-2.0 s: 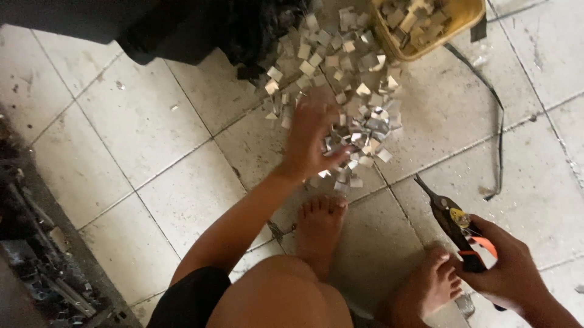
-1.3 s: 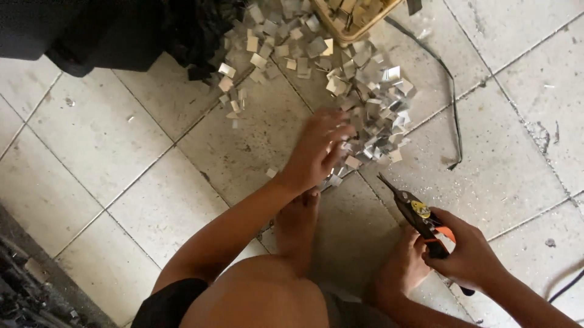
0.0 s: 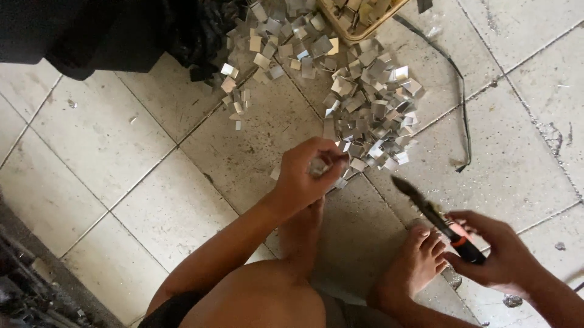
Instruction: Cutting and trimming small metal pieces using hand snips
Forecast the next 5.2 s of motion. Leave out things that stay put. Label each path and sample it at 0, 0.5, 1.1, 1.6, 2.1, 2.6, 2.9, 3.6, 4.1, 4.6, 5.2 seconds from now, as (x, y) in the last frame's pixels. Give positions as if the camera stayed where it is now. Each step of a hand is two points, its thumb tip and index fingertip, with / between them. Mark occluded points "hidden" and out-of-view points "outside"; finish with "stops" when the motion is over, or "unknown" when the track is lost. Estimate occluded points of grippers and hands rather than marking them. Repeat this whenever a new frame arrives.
hand snips with black and orange handles: (444, 225) (442, 204) (446, 204) (445, 209) (459, 203) (447, 210) (450, 201) (446, 205) (443, 205) (453, 218) (429, 234)
small bent metal piece: (343, 156) (356, 178) (355, 181) (357, 193) (361, 196) (369, 200) (366, 191) (364, 195) (360, 195) hidden hidden
left hand: (344, 168)/(339, 152) (355, 184)/(350, 169) (355, 188)/(343, 172) (356, 197)/(343, 182) (356, 200)/(343, 181) (364, 202)/(356, 188) (361, 195)/(352, 170) (357, 205)/(370, 158) (358, 205)/(369, 155) (354, 21)/outside (309, 161)/(310, 144)
right hand: (455, 263)/(447, 222) (470, 249)/(473, 187) (470, 246)/(482, 177) (476, 242)/(481, 188) (476, 242)/(489, 178) (474, 242)/(475, 184) (481, 236)/(488, 184) (478, 235)/(489, 181) (487, 239)/(491, 184) (454, 266)/(449, 222) (450, 263)/(432, 241)

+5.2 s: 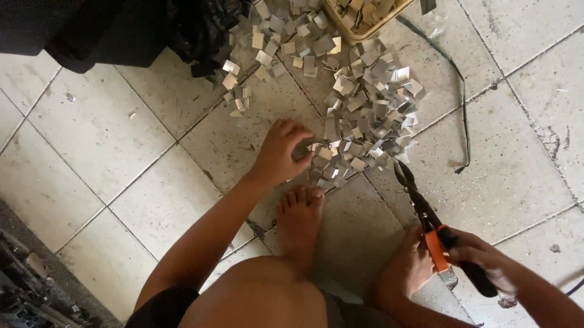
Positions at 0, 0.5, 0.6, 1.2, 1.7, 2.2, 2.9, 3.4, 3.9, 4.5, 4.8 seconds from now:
hand snips with black and orange handles: (433, 228) (464, 219) (472, 215) (482, 215) (476, 209) (468, 188) (467, 177) (456, 167) (453, 220) (457, 218) (463, 220)
small bent metal piece: hidden (311, 148) (314, 145) (332, 140) (328, 136) (427, 265) (428, 247) (404, 238) (384, 204) (387, 215) (392, 225)
left hand: (312, 155)/(313, 137) (311, 153)/(308, 144) (312, 150)/(310, 140) (325, 149)/(335, 137) (323, 135)/(331, 131) (418, 260)/(428, 262) (416, 242)/(426, 244) (402, 235)/(406, 233) (377, 209)/(377, 183) (375, 215)/(376, 211) (378, 225)/(377, 222)
right hand: (453, 257)/(436, 235) (457, 258)/(457, 236) (456, 253)/(459, 235) (460, 247)/(472, 223) (451, 242)/(462, 234) (439, 252)/(448, 213) (433, 246)/(447, 207) (433, 244)/(442, 209) (467, 254)/(473, 203) (477, 238)/(497, 190) (487, 230)/(511, 196)

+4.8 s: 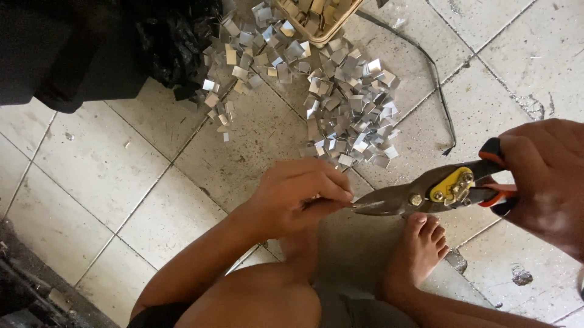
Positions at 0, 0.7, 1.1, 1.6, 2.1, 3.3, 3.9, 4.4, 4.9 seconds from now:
hand snips with black and orange handles: (451, 189) (445, 189) (448, 174) (459, 168) (434, 177) (439, 191) (418, 201) (400, 204) (413, 198)
small bent metal piece: hidden hidden hidden hidden (278, 167) (352, 196) hidden hidden hidden
left hand: (349, 206)/(345, 202) (340, 208)/(338, 207) (331, 178)/(329, 171) (281, 119)/(281, 107) (277, 172)/(278, 156) (349, 197)/(349, 184) (323, 109)/(325, 92) (327, 162)/(325, 151) (322, 134)/(317, 128)
right hand: (478, 196)/(495, 155) (467, 188)/(485, 151) (482, 196)/(477, 154) (480, 197)/(484, 157) (469, 211)/(465, 163) (479, 202)/(475, 173) (454, 232)/(445, 195) (443, 233)/(435, 196) (450, 235)/(438, 200)

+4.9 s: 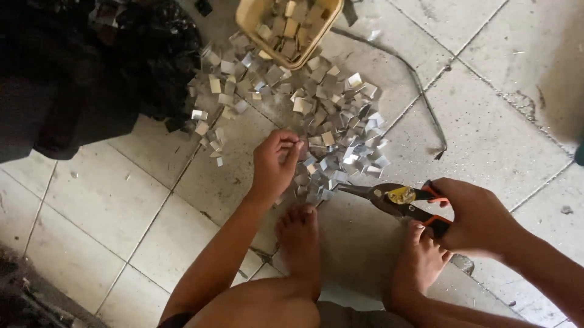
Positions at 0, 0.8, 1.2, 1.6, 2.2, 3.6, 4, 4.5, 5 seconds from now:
hand snips with black and orange handles: (401, 200) (400, 197) (395, 194) (397, 196) (418, 162) (384, 184) (396, 189) (406, 192) (420, 195)
small bent metal piece: (300, 144) (323, 178) (326, 193) (324, 203) hidden hidden hidden hidden hidden
small bent metal piece: hidden hidden hidden hidden hidden (306, 179) (301, 197) (302, 200) (314, 221)
left hand: (301, 148)/(296, 142) (322, 187)/(323, 178) (315, 198)/(316, 191) (318, 200)/(314, 201) (260, 67)/(252, 41) (303, 190)/(296, 179) (305, 205)/(292, 197) (301, 203)/(289, 200) (308, 217)/(300, 218)
right hand: (440, 236)/(426, 200) (424, 230)/(416, 189) (418, 219)/(414, 172) (422, 200)/(423, 173) (449, 196)/(444, 157) (420, 219)/(409, 173) (424, 225)/(420, 167) (434, 227)/(432, 169) (458, 215)/(461, 175)

